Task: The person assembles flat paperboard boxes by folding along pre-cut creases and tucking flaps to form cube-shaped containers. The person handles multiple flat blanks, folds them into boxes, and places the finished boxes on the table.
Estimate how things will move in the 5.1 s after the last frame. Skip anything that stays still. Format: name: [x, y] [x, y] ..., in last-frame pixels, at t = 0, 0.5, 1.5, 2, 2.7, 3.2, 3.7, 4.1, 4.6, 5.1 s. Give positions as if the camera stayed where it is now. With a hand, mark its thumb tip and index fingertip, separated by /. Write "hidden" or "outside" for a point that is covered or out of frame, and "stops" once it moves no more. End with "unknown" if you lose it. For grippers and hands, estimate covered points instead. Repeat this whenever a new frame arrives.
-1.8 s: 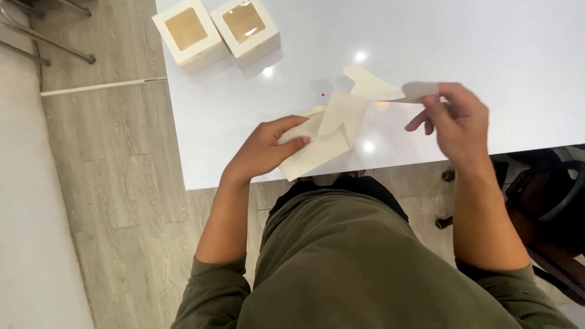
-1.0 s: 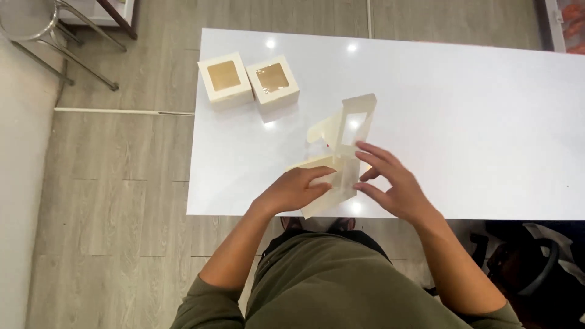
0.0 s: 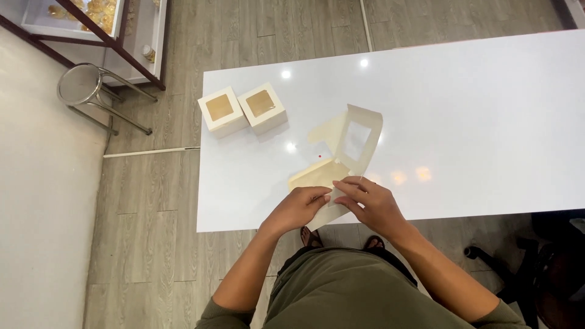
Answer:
cream paperboard box with window lid: [336, 172] [395, 190] [388, 192] [311, 243] [300, 200] [329, 192] [373, 171] [390, 182] [376, 186] [327, 200]
left hand: [326, 198]/[336, 195] [385, 215]/[390, 195] [373, 222]/[387, 191] [304, 246]/[307, 223] [267, 209]/[270, 196] [316, 195]/[293, 166] [357, 173]/[343, 163] [406, 196]/[368, 174] [366, 191]/[341, 179] [300, 202]/[299, 179]
right hand: [340, 199]/[333, 181] [393, 212]/[388, 199] [378, 215]/[372, 210] [306, 277]/[301, 240] [321, 232]/[313, 232] [354, 207]/[346, 214] [392, 159]/[387, 140] [396, 165]/[386, 157] [380, 179]/[383, 171] [334, 188]/[343, 181]

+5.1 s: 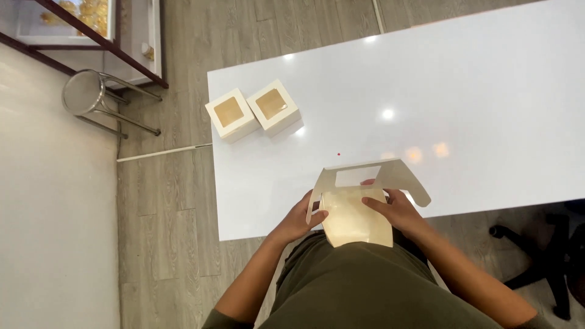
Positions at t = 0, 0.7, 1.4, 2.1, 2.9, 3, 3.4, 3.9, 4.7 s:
cream paperboard box with window lid: [356, 206] [330, 205] [317, 203] [314, 192] [318, 192] [317, 194] [316, 194] [321, 198] [321, 206]
left hand: [329, 211]/[324, 184] [301, 188]/[309, 194] [291, 188]/[297, 195] [290, 181]/[280, 193] [301, 183]/[301, 171] [301, 186]/[301, 173] [302, 187]/[305, 176] [303, 188]/[305, 182] [306, 191]/[308, 187]
right hand: [364, 194]/[371, 183] [358, 189]/[356, 200] [332, 193]/[335, 192] [332, 182]/[346, 192] [335, 186]/[332, 178] [336, 187]/[332, 179] [336, 187]/[331, 181] [335, 189]/[329, 185] [337, 193]/[329, 188]

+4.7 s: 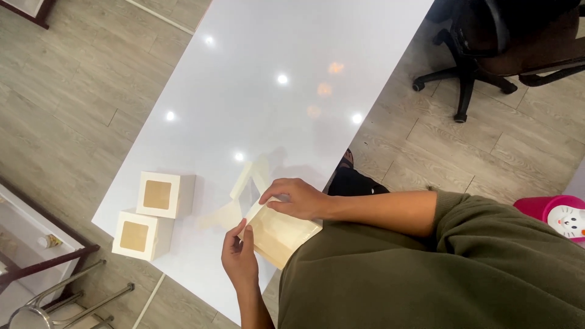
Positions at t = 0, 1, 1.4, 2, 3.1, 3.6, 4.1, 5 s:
cream paperboard box with window lid: [271, 225] [274, 203] [276, 159] [301, 108] [301, 123] [303, 121] [301, 122] [291, 104]
left hand: [247, 228]/[247, 222] [252, 221]/[249, 206] [267, 187]/[250, 175] [317, 144]/[286, 143] [276, 213]/[272, 199] [263, 219]/[261, 203] [263, 223]/[261, 208] [291, 144]/[258, 128]
right hand: [270, 204]/[261, 206] [284, 188]/[271, 185] [306, 144]/[293, 138] [346, 100]/[332, 106] [289, 184]/[284, 183] [312, 166]/[299, 166] [309, 154]/[304, 164] [324, 111]/[315, 110]

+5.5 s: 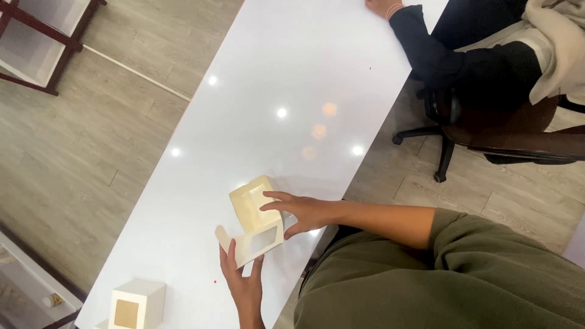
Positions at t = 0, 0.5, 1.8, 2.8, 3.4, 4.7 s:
cream paperboard box with window lid: [256, 221] [253, 233] [203, 310] outside outside [232, 299]
left hand: [260, 256]/[233, 239] [258, 265]/[238, 251] outside/[190, 327] outside outside [232, 328]/[209, 316]
right hand: [287, 239]/[261, 209] [281, 254]/[255, 217] outside/[215, 286] [234, 327]/[221, 305] [232, 320]/[230, 289] [244, 303]/[245, 269]

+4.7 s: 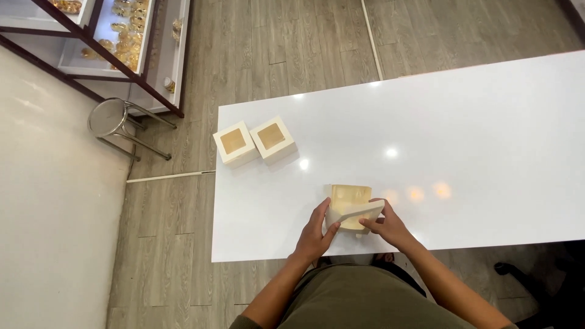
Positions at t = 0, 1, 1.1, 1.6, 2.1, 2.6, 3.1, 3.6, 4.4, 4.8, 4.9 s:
cream paperboard box with window lid: [352, 208] [348, 213] [344, 214] [332, 215] [329, 216] stops
left hand: [337, 223]/[327, 199] [338, 226]/[330, 209] [332, 226]/[325, 209] [316, 218]/[313, 206] [314, 230]/[314, 211] [313, 239]/[312, 219] [311, 227]/[307, 210] [315, 232]/[314, 213] [321, 231]/[316, 216] [316, 225]/[314, 210] [315, 223]/[315, 210]
right hand: [358, 220]/[370, 203] [357, 221]/[366, 202] [351, 221]/[362, 203] [341, 214]/[350, 206] [332, 210]/[344, 205] [333, 220]/[343, 212] [332, 215]/[345, 210] stops

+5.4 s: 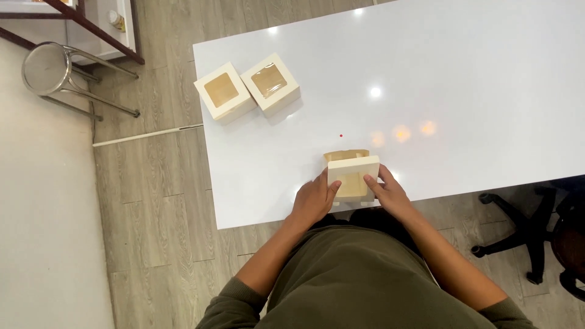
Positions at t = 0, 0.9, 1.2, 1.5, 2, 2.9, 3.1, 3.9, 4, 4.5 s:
cream paperboard box with window lid: [351, 175] [345, 177] [343, 175] [342, 174] [344, 173] [344, 180] [344, 180] [338, 182] [337, 181] [340, 185]
left hand: [341, 179]/[329, 169] [333, 175]/[320, 167] [331, 173]/[317, 166] [333, 177]/[313, 167] [329, 169]/[321, 143] [325, 170]/[323, 160] [324, 169]/[320, 159] [320, 158]/[318, 158] [317, 158]/[314, 155] [338, 217]/[322, 165]
right hand: [363, 171]/[368, 162] [364, 171]/[368, 162] [364, 173]/[369, 161] [364, 168]/[369, 155] [358, 162]/[359, 149] [363, 161]/[363, 158] [362, 160]/[366, 156] [354, 157]/[354, 155] [354, 159]/[357, 150] [349, 207]/[341, 163]

